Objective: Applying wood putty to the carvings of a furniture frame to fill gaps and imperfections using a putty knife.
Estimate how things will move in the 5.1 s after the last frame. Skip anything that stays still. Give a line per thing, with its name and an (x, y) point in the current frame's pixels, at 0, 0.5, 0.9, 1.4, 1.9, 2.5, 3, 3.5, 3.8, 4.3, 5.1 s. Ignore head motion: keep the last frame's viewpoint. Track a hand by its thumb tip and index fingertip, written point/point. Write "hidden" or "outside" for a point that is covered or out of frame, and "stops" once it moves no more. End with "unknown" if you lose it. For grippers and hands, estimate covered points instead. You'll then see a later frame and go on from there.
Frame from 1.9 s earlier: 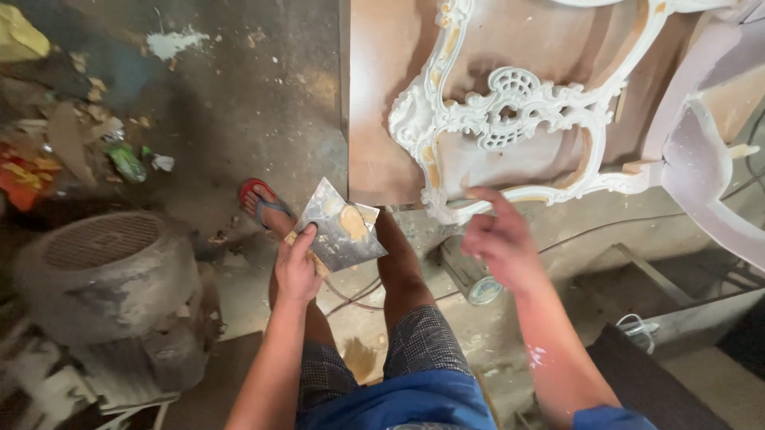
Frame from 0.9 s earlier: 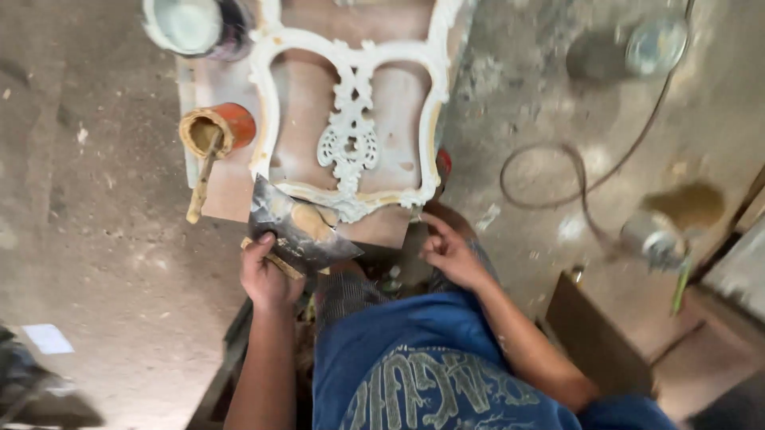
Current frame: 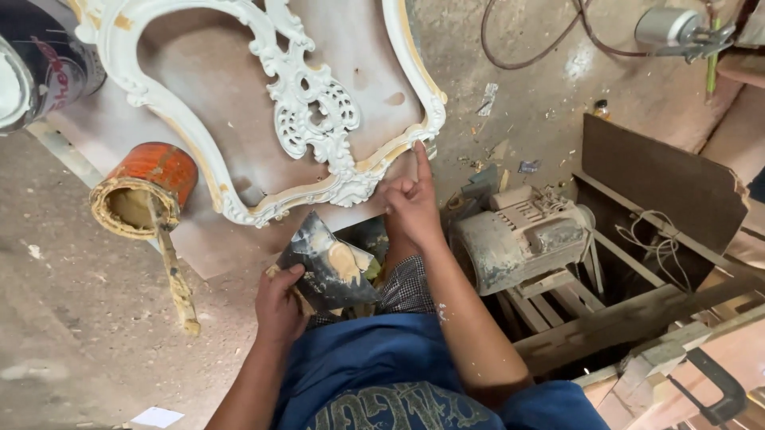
metal putty scrapers with a blob of putty: (326, 265) (319, 260) (318, 262) (319, 267) (319, 264) (325, 260) (326, 243) (374, 233) (373, 236) (356, 244) (364, 240)
left hand: (298, 265)/(302, 272) (280, 269)/(285, 269) (285, 265)/(291, 257) (299, 260)/(307, 262) (293, 255)/(307, 256) (298, 257)/(311, 253) (300, 245)/(294, 218) (350, 248)/(363, 251) (350, 248)/(363, 265) (333, 260)/(332, 283) (341, 254)/(357, 263)
right hand: (387, 192)/(417, 146) (365, 196)/(408, 149) (392, 193)/(424, 149) (410, 196)/(419, 149) (399, 196)/(418, 147) (397, 212)/(406, 161) (441, 136)/(436, 72) (403, 61)/outside (406, 68)/outside (400, 74)/outside (406, 90)/(392, 4)

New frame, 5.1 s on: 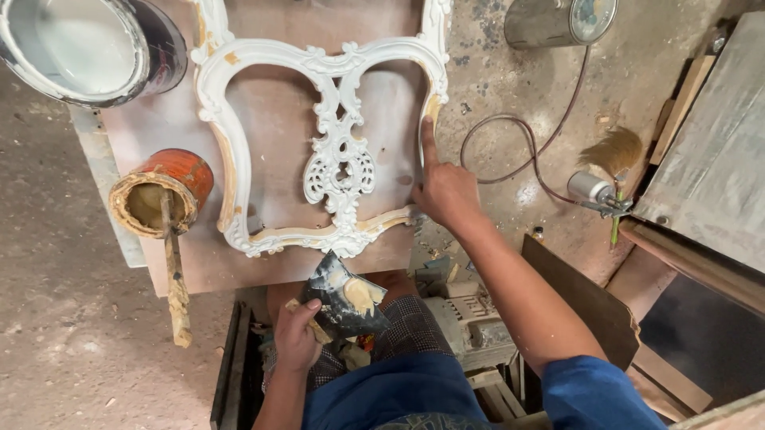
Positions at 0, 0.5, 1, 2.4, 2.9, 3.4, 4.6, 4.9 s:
metal putty scrapers with a blob of putty: (342, 299) (340, 295) (343, 245) (331, 252) (330, 264) (344, 268) (313, 329) (300, 334)
left hand: (316, 307)/(329, 320) (313, 304)/(318, 326) (315, 255)/(327, 267) (303, 226)/(321, 242) (306, 243)/(295, 266) (310, 253)/(301, 274) (294, 307)/(312, 315) (278, 308)/(296, 318)
right hand: (420, 183)/(428, 120) (429, 212)/(428, 150) (445, 233)/(439, 192) (436, 220)/(430, 160) (438, 209)/(425, 151) (440, 234)/(429, 177) (387, 212)/(437, 190) (400, 229)/(434, 190)

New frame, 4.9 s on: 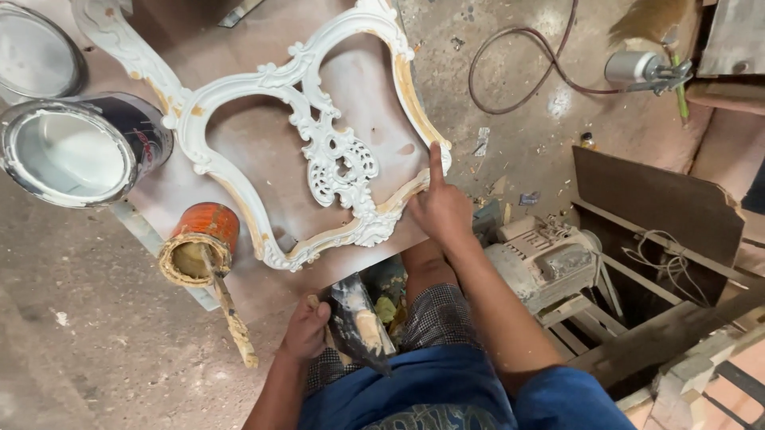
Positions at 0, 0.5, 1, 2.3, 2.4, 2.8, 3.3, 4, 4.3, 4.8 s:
metal putty scrapers with a blob of putty: (356, 322) (351, 320) (356, 318) (412, 273) (401, 278) (383, 290) (371, 297) (372, 297) (379, 294) (336, 242)
left hand: (328, 307)/(349, 310) (325, 303)/(345, 311) (329, 303)/(351, 304) (393, 276)/(387, 266) (385, 283)/(379, 269) (367, 292)/(372, 283) (356, 299)/(359, 292) (356, 298)/(362, 299) (362, 294)/(366, 292) (326, 252)/(337, 256)
right hand: (417, 195)/(437, 145) (432, 198)/(441, 151) (429, 199)/(433, 148) (392, 105)/(364, 34) (381, 125)/(354, 58) (346, 143)/(310, 73) (342, 154)/(306, 79) (353, 138)/(308, 84) (374, 140)/(327, 100) (398, 187)/(354, 146)

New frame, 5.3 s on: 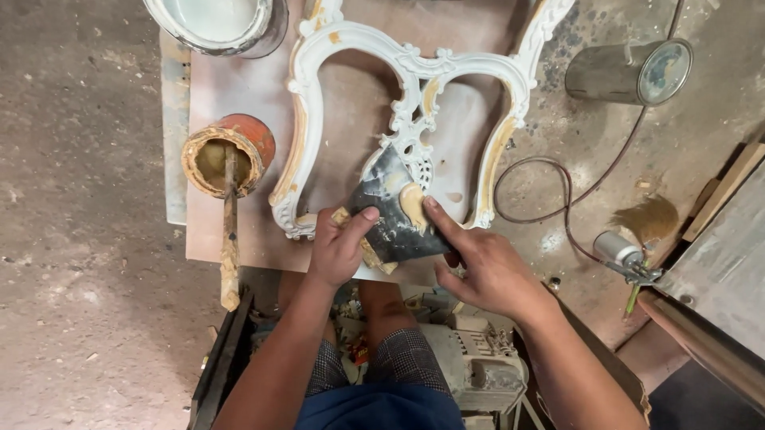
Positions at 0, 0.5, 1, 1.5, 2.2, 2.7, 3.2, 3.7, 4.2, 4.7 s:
metal putty scrapers with a blob of putty: (396, 213) (364, 206) (340, 244) (351, 252) (356, 254) (351, 251) (354, 255) (352, 255) (354, 263) (355, 266)
left hand: (377, 203)/(385, 219) (348, 205)/(360, 211) (320, 250)/(301, 280) (330, 255)/(325, 273) (328, 267)/(342, 250) (327, 256)/(324, 284) (328, 264)/(337, 272) (332, 256)/(316, 290) (333, 265)/(319, 287) (336, 266)/(341, 261)
right hand: (441, 269)/(430, 201) (484, 267)/(447, 200) (437, 136)/(413, 75) (437, 141)/(412, 77) (421, 172)/(419, 101) (400, 176)/(415, 114) (410, 170)/(418, 111) (420, 170)/(425, 110) (467, 149)/(466, 82) (434, 134)/(407, 69)

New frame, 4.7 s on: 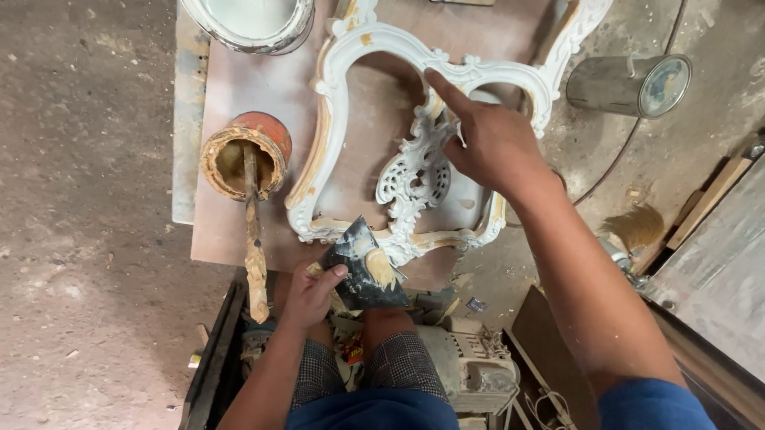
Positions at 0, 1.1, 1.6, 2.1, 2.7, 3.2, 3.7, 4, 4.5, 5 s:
metal putty scrapers with a blob of putty: (363, 268) (362, 270) (352, 269) (339, 294) (338, 242) (382, 227) (340, 298) (311, 320) (307, 315) (318, 313)
left hand: (344, 267)/(348, 262) (340, 264)/(325, 291) (332, 267)/(344, 250) (309, 306)/(318, 293) (321, 236)/(325, 263) (364, 227)/(375, 229) (331, 305)/(331, 290) (300, 321)/(308, 306) (300, 314)/(292, 283) (307, 313)/(308, 292)
right hand: (455, 138)/(431, 71) (471, 145)/(443, 92) (407, 155)/(438, 76) (368, 131)/(413, 52) (410, 300)/(401, 235) (420, 291)/(408, 234) (445, 297)/(415, 233) (370, 253)/(348, 207) (334, 238)/(315, 193) (340, 242)/(323, 194)

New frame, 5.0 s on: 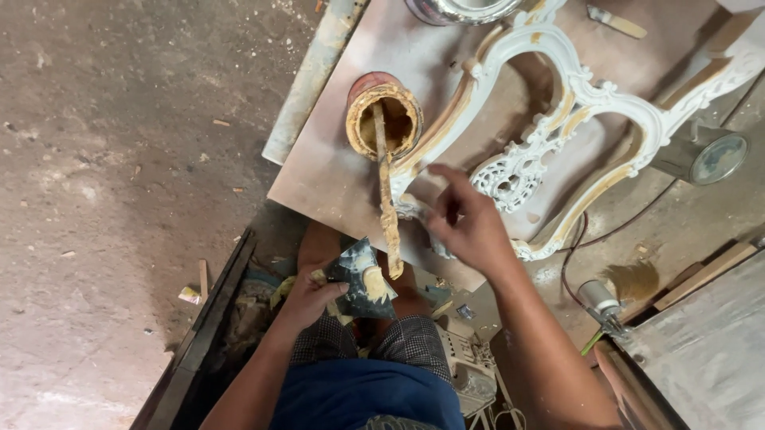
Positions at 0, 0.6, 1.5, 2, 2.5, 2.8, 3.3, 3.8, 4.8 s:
metal putty scrapers with a blob of putty: (360, 282) (359, 279) (361, 279) (358, 281) (350, 280) (349, 281) (347, 281) (353, 281) (377, 284)
left hand: (352, 279)/(353, 259) (345, 282)/(352, 276) (355, 279)/(354, 247) (347, 283)/(350, 260) (343, 277)/(349, 261) (346, 275)/(355, 269) (339, 280)/(348, 276) (342, 285)/(347, 257) (361, 294)/(362, 296)
right hand: (430, 223)/(429, 174) (474, 153)/(489, 78) (476, 154)/(487, 86) (441, 192)/(468, 117) (400, 223)/(433, 158) (414, 228)/(444, 160) (402, 228)/(427, 165) (427, 218)/(411, 176) (493, 308)/(489, 262)

